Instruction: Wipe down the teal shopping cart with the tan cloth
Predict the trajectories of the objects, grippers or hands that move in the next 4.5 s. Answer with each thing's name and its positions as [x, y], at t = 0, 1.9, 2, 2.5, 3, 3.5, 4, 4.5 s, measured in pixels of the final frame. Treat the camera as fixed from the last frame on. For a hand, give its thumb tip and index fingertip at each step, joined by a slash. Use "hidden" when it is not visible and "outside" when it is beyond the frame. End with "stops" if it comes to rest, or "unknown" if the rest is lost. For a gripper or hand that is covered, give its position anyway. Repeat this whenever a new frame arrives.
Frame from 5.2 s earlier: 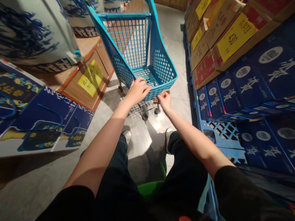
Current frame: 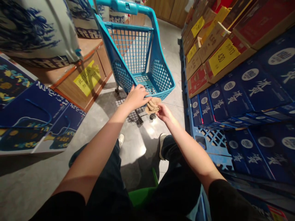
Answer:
tan cloth: [153, 105] [167, 103] [168, 102] [170, 99] [178, 88] [157, 92] [153, 92] [152, 93]
right hand: [151, 106]/[153, 104] [167, 96]/[170, 96] [168, 95]/[171, 95] [169, 97]/[171, 95] [175, 91]/[176, 90] [160, 97]/[156, 94] [157, 97]/[152, 95] [157, 99]/[153, 96]

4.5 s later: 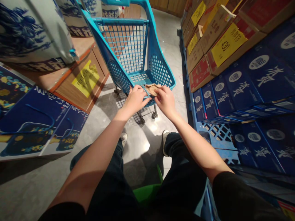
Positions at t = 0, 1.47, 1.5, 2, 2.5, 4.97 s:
tan cloth: [152, 90] [173, 90] [174, 90] [171, 93] [147, 110] hidden

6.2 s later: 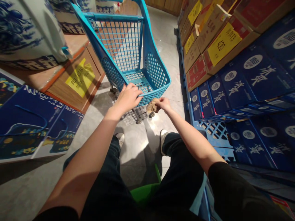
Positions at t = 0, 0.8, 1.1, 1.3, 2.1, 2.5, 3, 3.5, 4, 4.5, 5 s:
tan cloth: [153, 106] [165, 99] [169, 97] [166, 95] [153, 101] [171, 94] [162, 96] [151, 103] [157, 97] [165, 91] [166, 90]
left hand: [142, 97]/[143, 97] [142, 98]/[144, 98] [142, 98]/[144, 98] [141, 98]/[143, 99] [141, 98]/[144, 97] [142, 99]/[145, 97] [143, 97]/[146, 95] [143, 98]/[146, 96] [145, 96]/[147, 98] [145, 96]/[147, 98] [139, 96]/[144, 91]

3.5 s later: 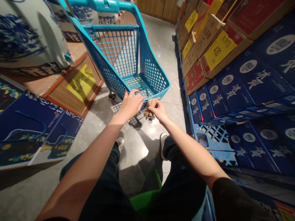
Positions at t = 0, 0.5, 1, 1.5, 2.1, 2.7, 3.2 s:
tan cloth: [150, 107] [156, 101] [164, 95] [165, 94] [157, 96] [153, 103] hidden
left hand: [142, 102]/[146, 100] [144, 100]/[147, 102] [145, 100]/[147, 102] [139, 100]/[144, 95] [138, 100]/[144, 98] [140, 100]/[145, 88] [136, 93]/[137, 85]
right hand: [148, 107]/[150, 104] [153, 103]/[155, 100] [161, 95]/[164, 95] [166, 93]/[169, 92] [157, 96]/[161, 95] [151, 102]/[154, 98] unknown

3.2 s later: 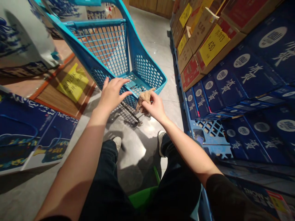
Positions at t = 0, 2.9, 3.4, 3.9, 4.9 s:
teal shopping cart: [117, 60] [126, 73] stops
tan cloth: hidden [173, 84] [168, 83] [180, 88] [165, 82]
left hand: [130, 91]/[131, 83] [130, 91]/[126, 77] [126, 86]/[126, 81] [126, 85]/[126, 84] unknown

